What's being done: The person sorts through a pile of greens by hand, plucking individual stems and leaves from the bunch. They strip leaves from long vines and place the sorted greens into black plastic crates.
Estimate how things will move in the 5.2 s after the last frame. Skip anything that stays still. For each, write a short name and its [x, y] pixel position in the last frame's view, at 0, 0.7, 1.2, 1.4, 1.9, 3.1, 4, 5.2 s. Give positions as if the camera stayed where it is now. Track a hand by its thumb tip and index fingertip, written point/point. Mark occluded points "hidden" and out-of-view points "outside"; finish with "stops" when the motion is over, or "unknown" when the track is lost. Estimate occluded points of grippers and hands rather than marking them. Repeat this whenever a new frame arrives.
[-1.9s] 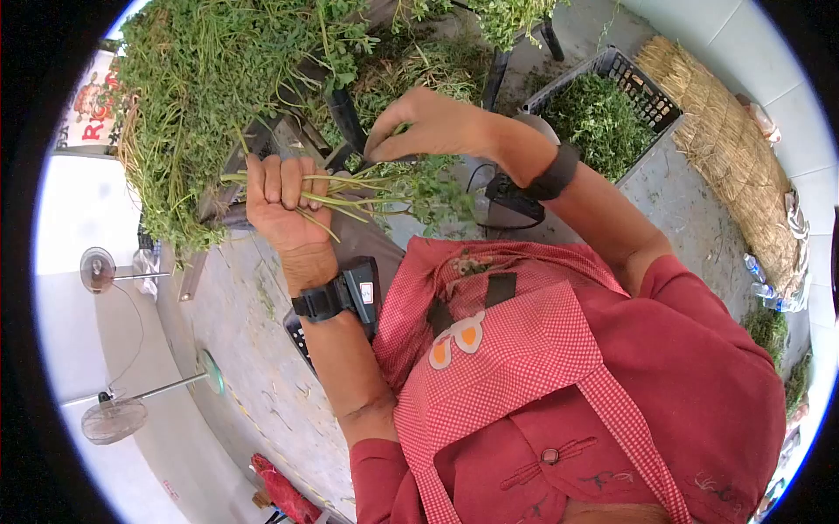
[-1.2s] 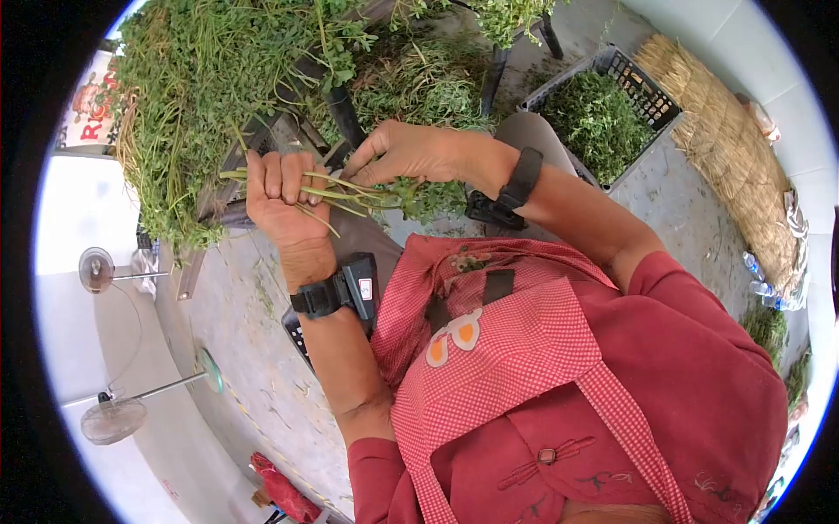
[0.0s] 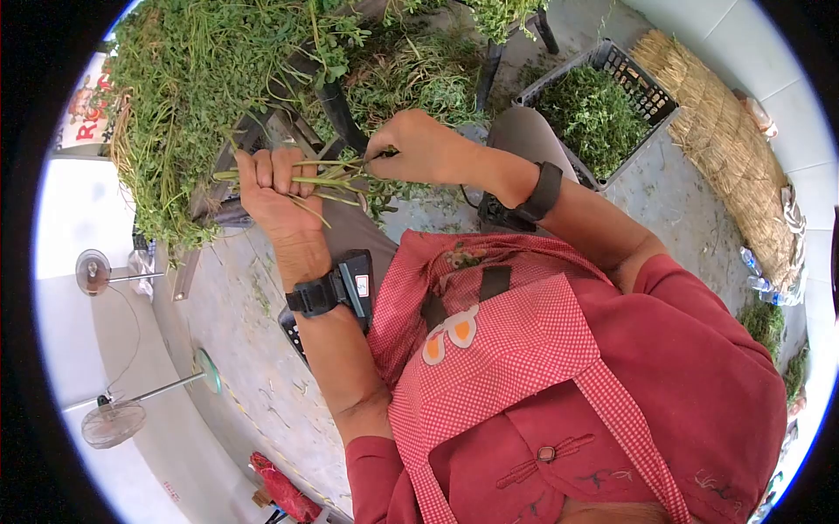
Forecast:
bunch of short green stems: [312, 181] [302, 171] [306, 169] [298, 167] stops
right hand: [373, 173]/[366, 160] [549, 31]/[564, 5] [346, 187]/[353, 183] [331, 180]/[356, 193] [370, 148]/[365, 160] [385, 152]/[381, 144] [363, 162]/[368, 156] [422, 106]/[422, 124]

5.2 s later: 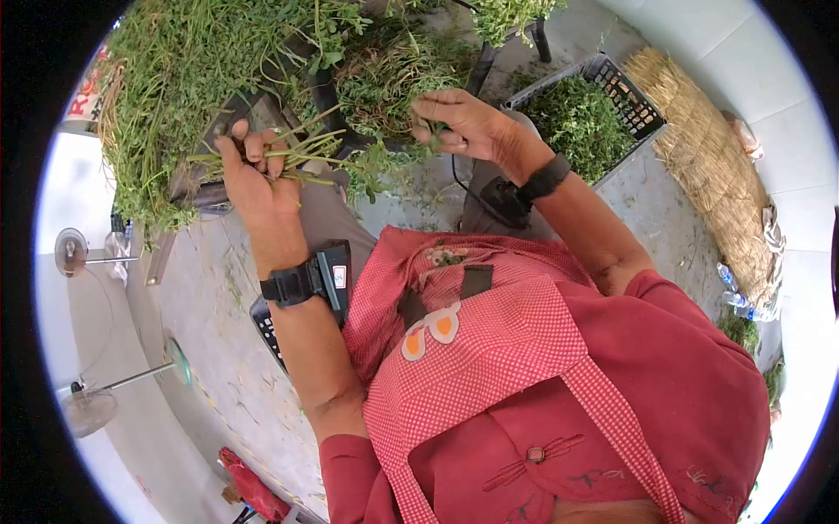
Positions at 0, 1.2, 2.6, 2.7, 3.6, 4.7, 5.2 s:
bunch of short green stems: [282, 156] [280, 158] [289, 143] [292, 140] [275, 129] [278, 144] [268, 199]
left hand: [217, 144]/[245, 126] [214, 145]/[243, 125] [238, 119]/[271, 100] [244, 116]/[276, 97] [237, 123]/[273, 103] [250, 117]/[274, 110] [227, 157]/[245, 145]
right hand: [416, 99]/[414, 117] [358, 186]/[349, 178] [553, 37]/[573, 24] [496, 23]/[499, 15] [322, 150]/[311, 118] [296, 115]/[301, 111] [396, 41]/[391, 45]

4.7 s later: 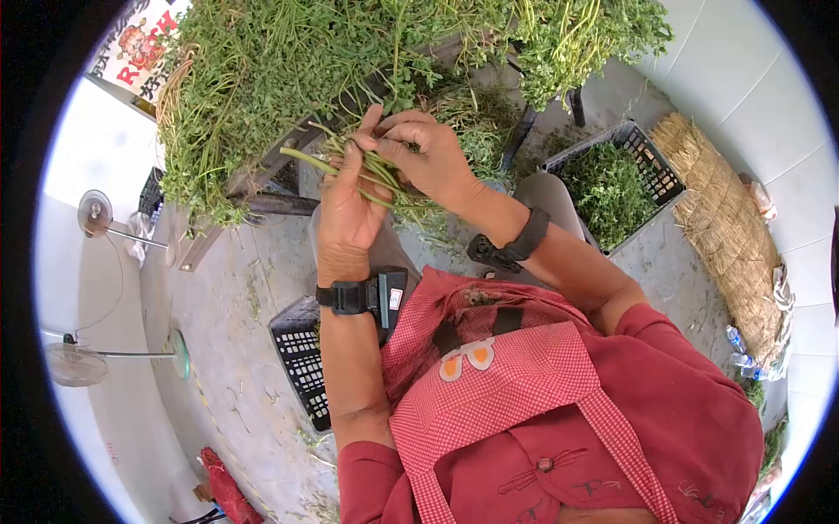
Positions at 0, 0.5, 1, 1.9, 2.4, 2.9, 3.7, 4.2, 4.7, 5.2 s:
bunch of short green stems: [361, 170] [343, 216] [311, 250] [314, 233] [312, 233] [305, 238] [212, 371] hidden hidden hidden
left hand: [342, 140]/[364, 140] [314, 169]/[332, 163] [275, 207]/[295, 203] [281, 201]/[300, 203] [279, 205]/[296, 206] [269, 209]/[290, 211] [190, 348]/[197, 339] [204, 288]/[201, 284] [319, 123]/[332, 124] [401, 100]/[410, 98]
right hand: [379, 149]/[382, 146] [467, 100]/[458, 101] [483, 130]/[476, 139] [486, 135]/[483, 140] [496, 130]/[491, 134] [493, 137]/[488, 140] [471, 115]/[467, 122] [430, 47]/[429, 61] outside outside

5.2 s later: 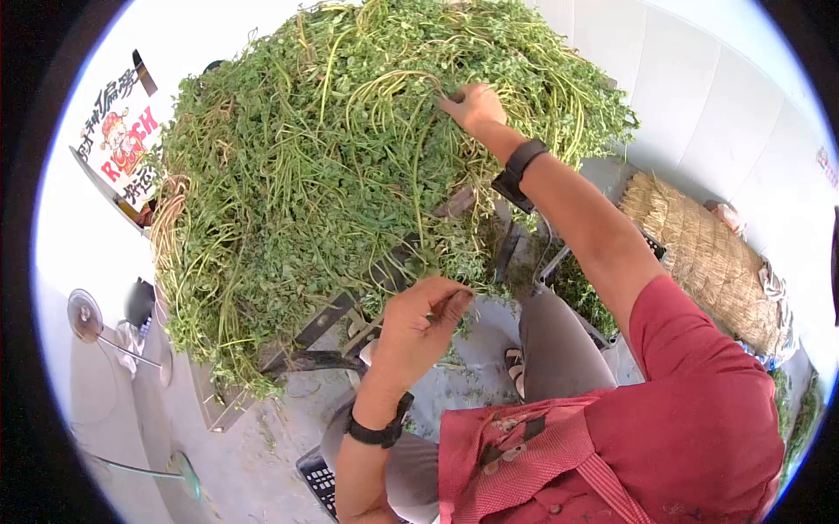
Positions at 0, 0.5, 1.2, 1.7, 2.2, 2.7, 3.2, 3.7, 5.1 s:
bunch of long leafy vines: [393, 86] [388, 82] [409, 103] [423, 102] [421, 116] [423, 123] [426, 125] [419, 123] [414, 168]
left hand: [460, 299]/[466, 294] [405, 264]/[412, 261] [449, 191]/[457, 185] [447, 182]/[450, 189] [432, 178]/[436, 172] [470, 199]/[477, 203] [451, 175]/[447, 163] [466, 190]/[464, 182] [427, 190]/[416, 176]
right hand: [440, 104]/[455, 105] [440, 97]/[437, 104] [450, 148]/[452, 171] [465, 167]/[468, 188] [474, 171]/[471, 191] [469, 170]/[474, 195] [479, 172]/[483, 192] [479, 143]/[472, 157] [467, 184]/[460, 194]

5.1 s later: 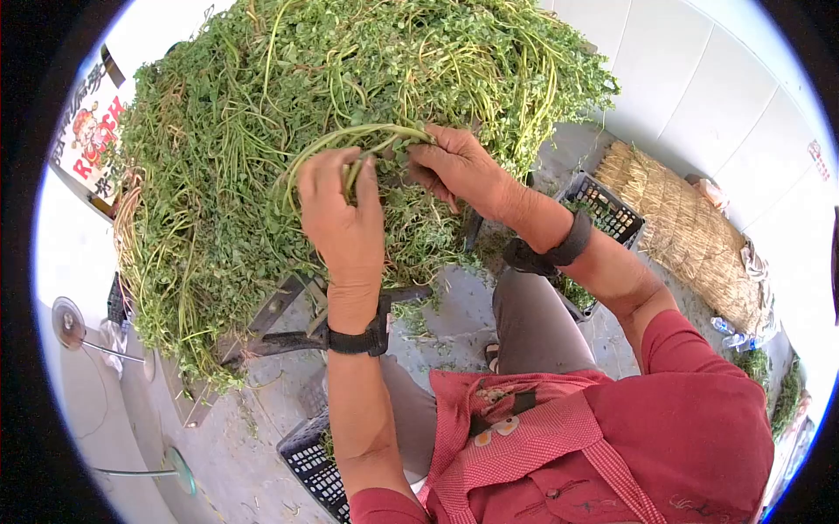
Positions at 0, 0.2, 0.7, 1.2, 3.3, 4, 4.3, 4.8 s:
bunch of long leafy vines: [351, 136] [351, 139] [336, 159] [340, 173] [340, 263] [369, 317] [403, 348] [417, 384]
left hand: [364, 161]/[351, 146] [377, 172]/[370, 152] [346, 173]/[352, 178] [284, 174]/[319, 190] [295, 156]/[301, 140] [287, 258]/[310, 260] [314, 282]/[344, 289] [323, 338]/[354, 345]
right hand: [412, 151]/[405, 162] [410, 150]/[404, 164] [408, 163]/[412, 164] [425, 142]/[415, 165] [441, 185]/[442, 182] [419, 246]/[410, 249] [421, 297]/[411, 320] [453, 311]/[429, 312]

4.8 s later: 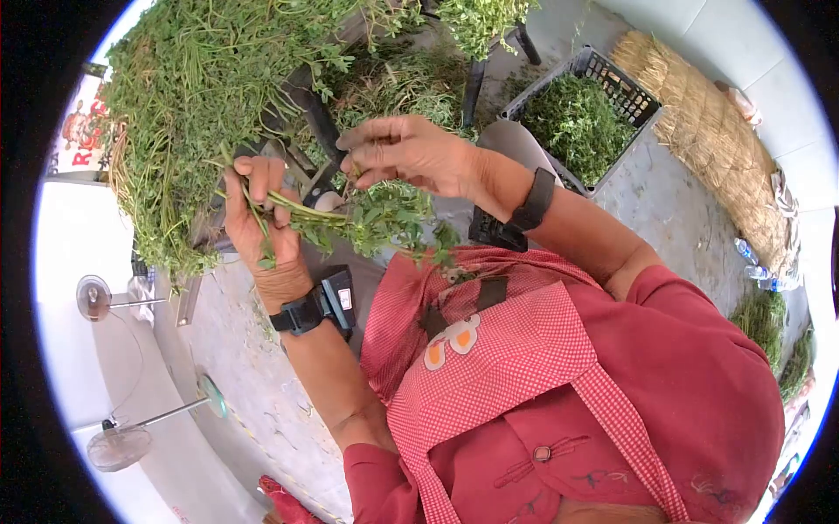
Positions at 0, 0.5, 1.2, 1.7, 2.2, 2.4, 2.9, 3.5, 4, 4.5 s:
bunch of long leafy vines: [321, 217] [330, 223] [342, 216] [337, 218] [339, 215] [337, 214] [335, 210] stops
left hand: [221, 173]/[244, 173] [235, 187]/[261, 193] [321, 161]/[330, 160] [330, 163]/[342, 168] [315, 157]/[328, 159] [295, 155]/[321, 153] [295, 157]/[315, 157] [299, 156]/[316, 159] [301, 156]/[320, 160] [308, 159]/[328, 165]
right hand: [360, 134]/[345, 144] [447, 48]/[445, 45] [418, 61]/[416, 57] [396, 46]/[417, 21] [337, 124]/[333, 139] [331, 149]/[331, 167] [336, 175]/[341, 176] [362, 170]/[365, 164] [351, 191]/[353, 188] [348, 169]/[351, 163]

